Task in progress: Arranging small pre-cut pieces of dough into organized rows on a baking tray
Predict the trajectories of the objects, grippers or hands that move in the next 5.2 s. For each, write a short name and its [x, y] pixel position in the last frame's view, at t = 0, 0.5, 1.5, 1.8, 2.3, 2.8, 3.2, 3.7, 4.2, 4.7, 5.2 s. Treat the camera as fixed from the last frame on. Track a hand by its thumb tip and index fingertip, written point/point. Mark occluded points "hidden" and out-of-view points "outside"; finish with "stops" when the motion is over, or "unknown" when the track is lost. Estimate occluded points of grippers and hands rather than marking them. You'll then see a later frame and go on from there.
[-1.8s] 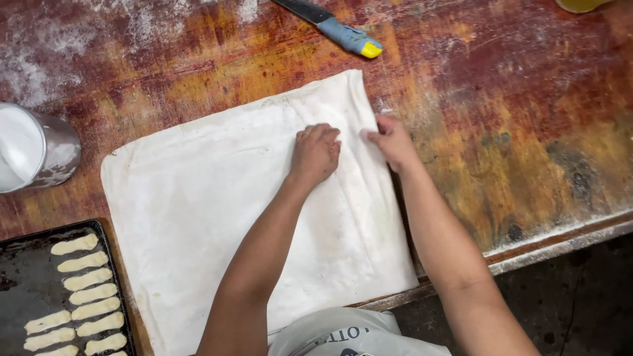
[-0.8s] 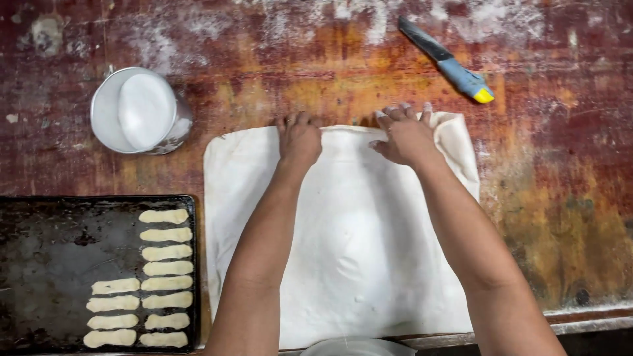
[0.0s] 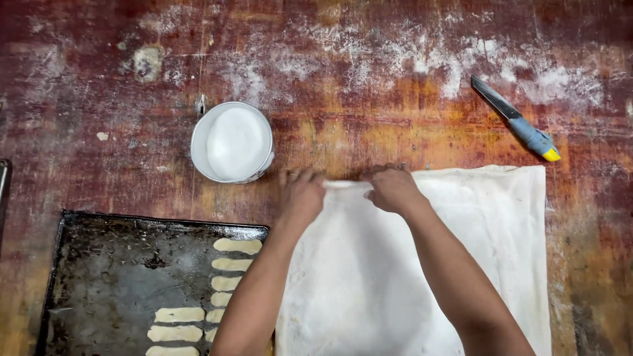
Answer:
white cloth: [415, 282] [408, 280] [405, 270] [414, 274] [412, 275] [411, 270] [409, 265] [412, 264] [408, 263] stops
left hand: [323, 190]/[325, 182] [292, 210]/[279, 184] [295, 342]/[292, 334] outside/[277, 337] outside outside outside outside outside outside/[414, 353] [429, 291]/[437, 277]
right hand: [368, 194]/[370, 185] [313, 195]/[303, 173] [304, 216]/[292, 208] [298, 263]/[281, 250] [362, 350]/[352, 331] outside outside outside outside outside/[425, 348] [447, 291]/[448, 272]

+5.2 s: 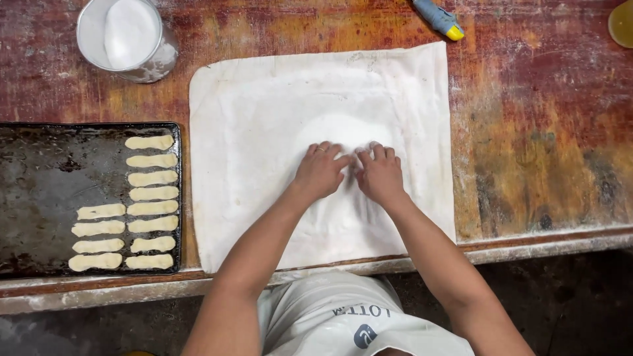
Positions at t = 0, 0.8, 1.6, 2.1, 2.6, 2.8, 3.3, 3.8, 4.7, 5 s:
left hand: [342, 174]/[349, 161] [369, 114]/[370, 98] [299, 236]/[303, 216] [314, 167]/[314, 153] [304, 120]/[310, 102] [266, 149]/[271, 132] [255, 244]/[261, 226] [311, 195]/[320, 177] [245, 224]/[251, 204] [256, 250]/[262, 226]
right hand: [360, 174]/[361, 157] [379, 118]/[376, 107] [324, 240]/[323, 218] [326, 163]/[319, 144] [310, 116]/[317, 91] [275, 151]/[276, 126] [315, 231]/[318, 214] [330, 159]/[342, 135] [257, 235]/[251, 210] [281, 253]/[276, 235]

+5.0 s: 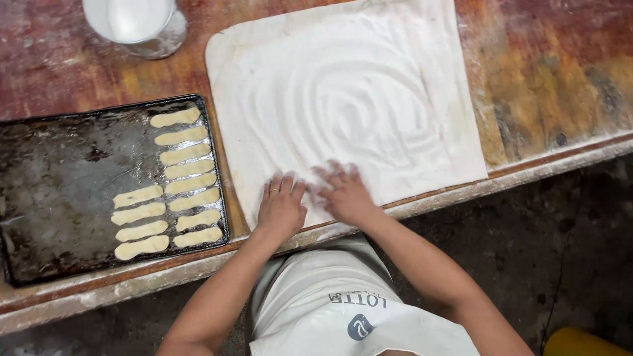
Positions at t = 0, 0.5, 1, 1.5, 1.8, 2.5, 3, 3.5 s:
left hand: [304, 207]/[304, 184] [356, 151]/[361, 133] [281, 83]/[279, 63] [309, 166]/[311, 146] [292, 152]/[271, 118] [140, 235]/[107, 213] outside outside
right hand: [327, 207]/[318, 190] [368, 152]/[362, 128] [356, 67]/[352, 45] [389, 121]/[386, 111] [335, 135]/[333, 116] [211, 169]/[198, 162] outside outside

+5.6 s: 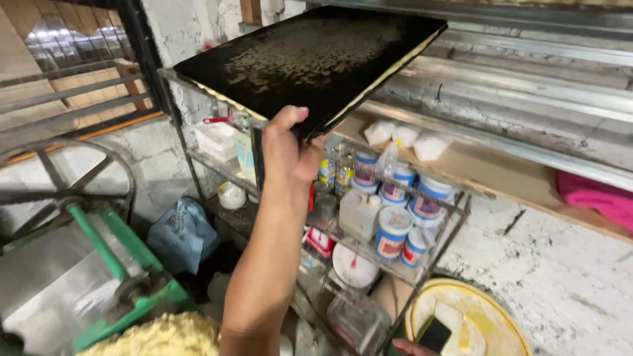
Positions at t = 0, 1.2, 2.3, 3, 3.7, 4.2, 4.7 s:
baking tray with worn silver centre: [331, 107] hidden outside outside outside hidden hidden

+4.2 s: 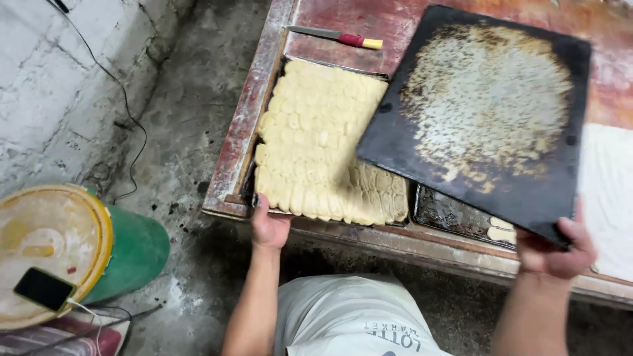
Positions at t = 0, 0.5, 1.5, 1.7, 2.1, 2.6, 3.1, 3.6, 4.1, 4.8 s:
black baking tray with speckled underside: [480, 114] [507, 107] [250, 112] stops
baking tray with worn silver centre: [328, 140] [267, 138] [286, 111] [343, 114] [623, 163] outside outside outside outside outside
slab of packed dough slices: [328, 140] [268, 134] [288, 111] [340, 113] [589, 154] outside outside outside outside outside
left hand: [261, 197]/[273, 174] [187, 235]/[193, 199] [174, 213]/[184, 183] [221, 205]/[233, 186] [434, 208]/[437, 187] outside outside outside [622, 145]/[610, 135] [612, 177]/[620, 173]
right hand: [567, 222]/[570, 181] [536, 134]/[535, 91] [369, 199]/[365, 200] [421, 204]/[412, 199] [520, 266]/[512, 239] outside outside outside outside outside

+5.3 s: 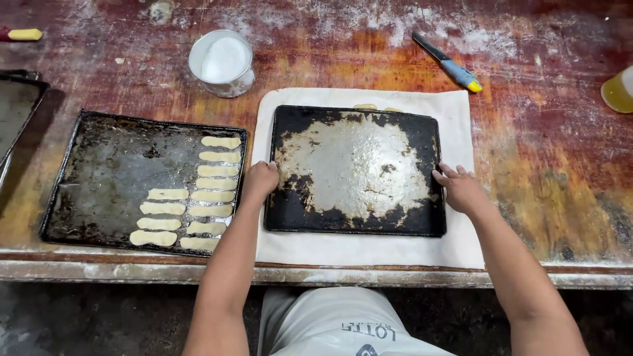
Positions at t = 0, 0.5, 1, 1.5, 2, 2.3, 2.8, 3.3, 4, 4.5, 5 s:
baking tray with worn silver centre: [356, 170] [351, 158] [530, 136] [595, 116] [127, 102] outside outside outside hidden hidden hidden
left hand: [272, 162]/[269, 170] [275, 147]/[274, 160] [452, 162]/[467, 123] [385, 192]/[384, 180] [150, 225]/[127, 208] outside outside [133, 216]/[158, 202] [507, 353]/[507, 346] outside outside
right hand: [449, 191]/[433, 174] [354, 155]/[368, 129] [472, 238]/[493, 221] [617, 194]/outside [243, 129]/[242, 97] [99, 150]/[92, 134] outside [180, 224]/[164, 218] outside/[516, 355] outside outside

